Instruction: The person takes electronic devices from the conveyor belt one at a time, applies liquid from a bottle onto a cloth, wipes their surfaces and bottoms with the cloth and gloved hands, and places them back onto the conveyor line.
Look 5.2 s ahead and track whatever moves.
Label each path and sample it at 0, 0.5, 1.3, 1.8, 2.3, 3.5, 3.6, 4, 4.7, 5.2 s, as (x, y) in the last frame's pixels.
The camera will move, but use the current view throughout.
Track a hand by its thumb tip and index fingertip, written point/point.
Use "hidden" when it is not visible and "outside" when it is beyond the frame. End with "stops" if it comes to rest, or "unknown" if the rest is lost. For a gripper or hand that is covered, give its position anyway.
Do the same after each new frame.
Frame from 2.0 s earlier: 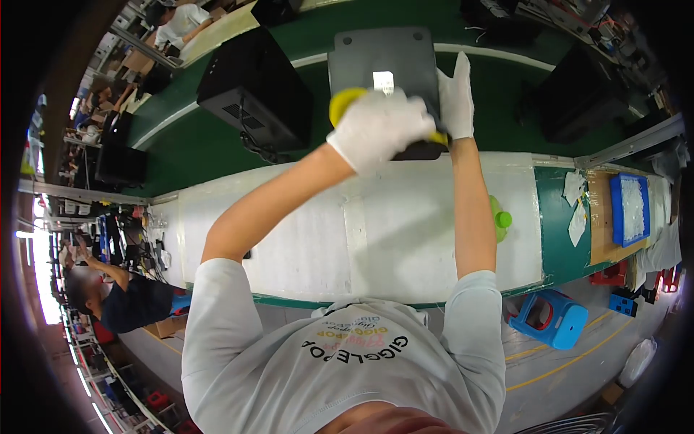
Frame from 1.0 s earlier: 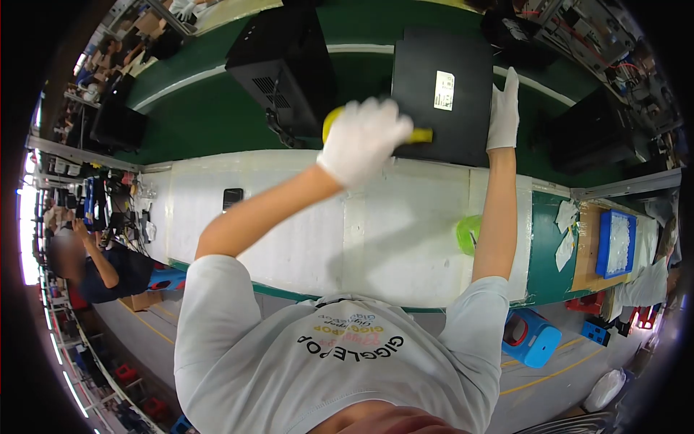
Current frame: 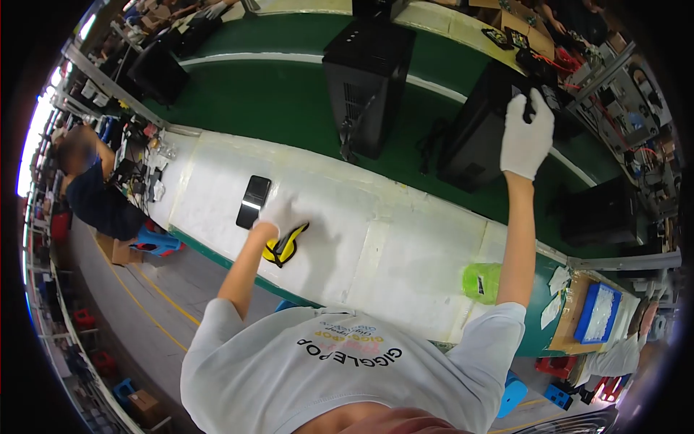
black dehumidifier unit: (367, 85) (376, 83) (344, 203) (347, 265) (334, 254) (361, 215) (356, 231) (355, 240) stops
yellow and gray cloth: (284, 245) (284, 245) (284, 245) (284, 245) (284, 245) (284, 245) (284, 245) (284, 245) (291, 202) (364, 170)
left hand: (309, 214)/(296, 198) (356, 52)/(347, 45) (375, 257)/(373, 251) (301, 244)/(299, 208) (282, 206)/(300, 184) (316, 169)/(339, 176) (317, 186)/(338, 197) (314, 206)/(319, 212) (297, 202)/(291, 203) (389, 171)/(386, 165)
right hand: (518, 98)/(535, 92) (412, 99)/(423, 87) (325, 128)/(381, 160) (324, 195)/(335, 189) (460, 273)/(450, 264) (414, 199)/(398, 196) (407, 214)/(389, 213) (401, 235)/(386, 237) (401, 246)/(389, 246) (399, 247)/(393, 247)

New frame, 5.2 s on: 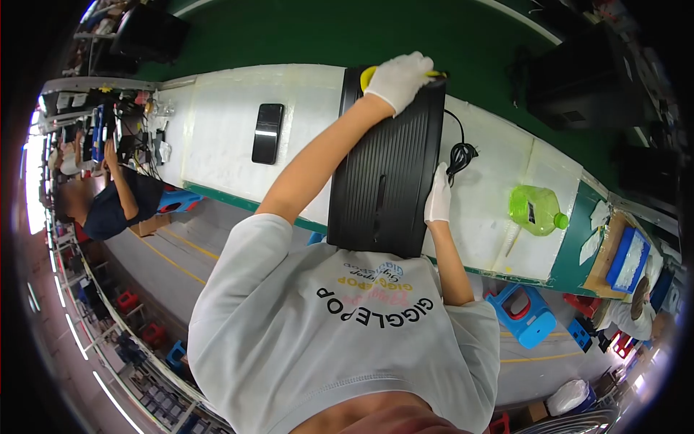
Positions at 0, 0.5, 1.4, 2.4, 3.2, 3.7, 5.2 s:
black dehumidifier unit: (387, 163) (386, 164) (384, 166) (387, 162) (394, 167) (395, 163) (446, 172)
yellow and gray cloth: (396, 76) (379, 115) (413, 130) (354, 96) (295, 142) stops
left hand: (425, 77)/(420, 69) (407, 112)/(406, 107) (439, 139)/(441, 137) (361, 99)/(357, 94) (338, 132)/(352, 138) (349, 153)/(356, 137) (418, 151)/(421, 129)
right hand: (442, 166)/(434, 165) (449, 163)/(438, 162) (437, 150)/(434, 149) (453, 160)/(438, 156) (449, 147)/(439, 146) (443, 151)/(419, 151) (503, 144)/(485, 142)

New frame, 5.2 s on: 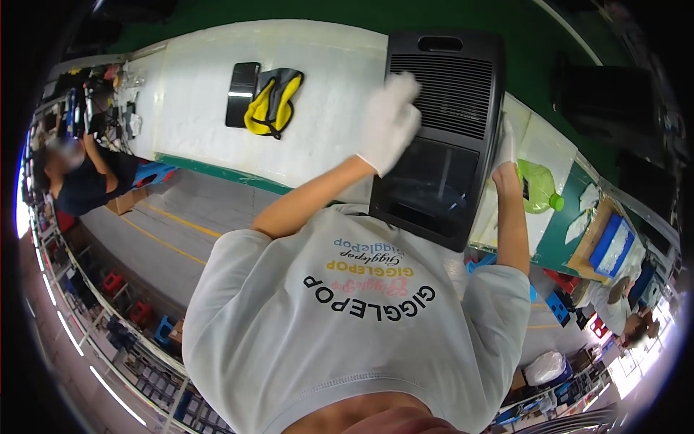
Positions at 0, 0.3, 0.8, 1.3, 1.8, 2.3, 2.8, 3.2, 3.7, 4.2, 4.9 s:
black dehumidifier unit: (438, 139) (443, 137) (384, 118) (406, 133) (407, 132) (403, 135) (400, 128) (398, 138) (434, 56) outside outside
yellow and gray cloth: (273, 103) (273, 103) (273, 103) (273, 103) (273, 103) (273, 103) (273, 103) (273, 103) (273, 103) (273, 103) (290, 51)
left hand: (413, 115)/(417, 92) (394, 100)/(410, 111) (376, 95)/(336, 65) (359, 113)/(359, 103) (366, 46)/(333, 23) (359, 89)/(351, 87) (365, 70)/(353, 65) (354, 94)/(344, 71) (370, 1)/outside outside (297, 48)/(292, 42)
right hand: (504, 115)/(483, 111) (509, 115)/(487, 109) (453, 103)/(434, 97) (461, 130)/(444, 116) (467, 137)/(448, 122) (426, 207)/(422, 189) (435, 200)/(421, 180) (431, 206)/(415, 188) (553, 97)/(527, 51) outside (559, 8)/outside

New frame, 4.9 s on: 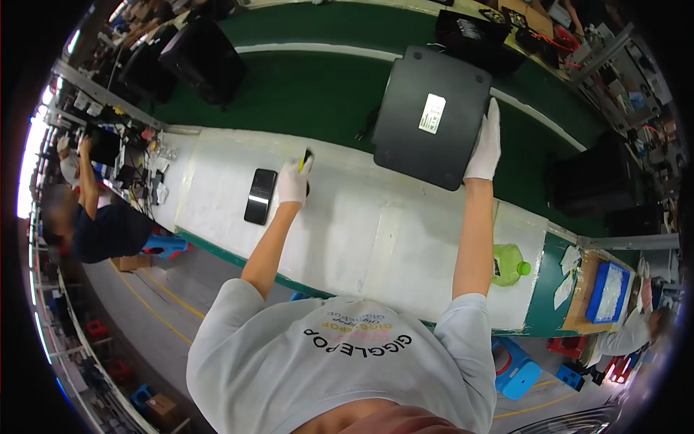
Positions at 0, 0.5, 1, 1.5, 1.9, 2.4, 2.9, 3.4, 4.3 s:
black dehumidifier unit: (432, 118) (434, 148) (450, 142) (460, 143) (462, 151) (473, 152) (483, 110) (480, 104) (441, 156)
yellow and gray cloth: (304, 166) (439, 87) (457, 73) (430, 121) (423, 123) (417, 153) (354, 198) (318, 211) (292, 224)
left hand: (309, 165)/(306, 159) (474, 118)/(482, 112) (490, 96)/(493, 92) (460, 143)/(464, 141) (452, 144)/(452, 142) (437, 166)/(440, 164) (362, 199)/(351, 198) (323, 210)/(315, 210) (369, 258)/(369, 239)
right hand: (481, 111)/(480, 94) (504, 140)/(499, 124) (526, 136)/(480, 113) (537, 142)/(486, 120) (525, 151)/(515, 135) (531, 154)/(529, 139) (520, 87)/(507, 88) (531, 89)/(531, 89) (609, 133)/(478, 47)

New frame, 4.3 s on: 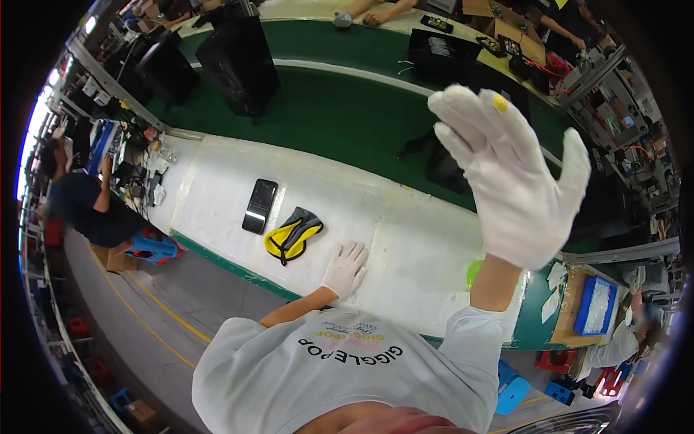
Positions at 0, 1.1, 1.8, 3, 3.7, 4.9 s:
black dehumidifier unit: (453, 157) (453, 157) (498, 137) (505, 137) (523, 160) (523, 160)
left hand: (365, 269)/(365, 251) (365, 270)/(365, 252) (385, 240)/(388, 221) (429, 148)/(433, 133) (349, 273)/(349, 253) (340, 271)/(346, 256)
right hand: (575, 139)/(484, 81) (472, 395)/(381, 357) (540, 104)/(547, 119) (546, 110)/(552, 123) (424, 193)/(432, 180) (395, 286)/(400, 268)

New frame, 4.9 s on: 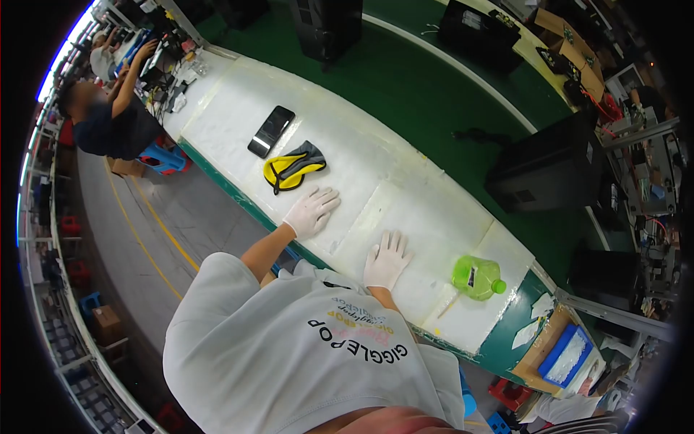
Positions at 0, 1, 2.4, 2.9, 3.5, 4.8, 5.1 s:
black dehumidifier unit: (326, 24) (326, 24) (326, 24) (354, 12) (353, 39) (366, 184) (363, 186)
left hand: (327, 214)/(338, 200) (327, 215)/(338, 200) (303, 31)/(294, 15) outside (319, 41)/(296, 19) (341, 93)/(361, 90) (343, 99)/(359, 95)
right hand: (377, 248)/(389, 232) (377, 249)/(390, 234) (362, 227)/(380, 224) (364, 223)/(380, 222) (369, 5)/(375, 20) (372, 89)/(386, 106) (481, 211)/(456, 196)

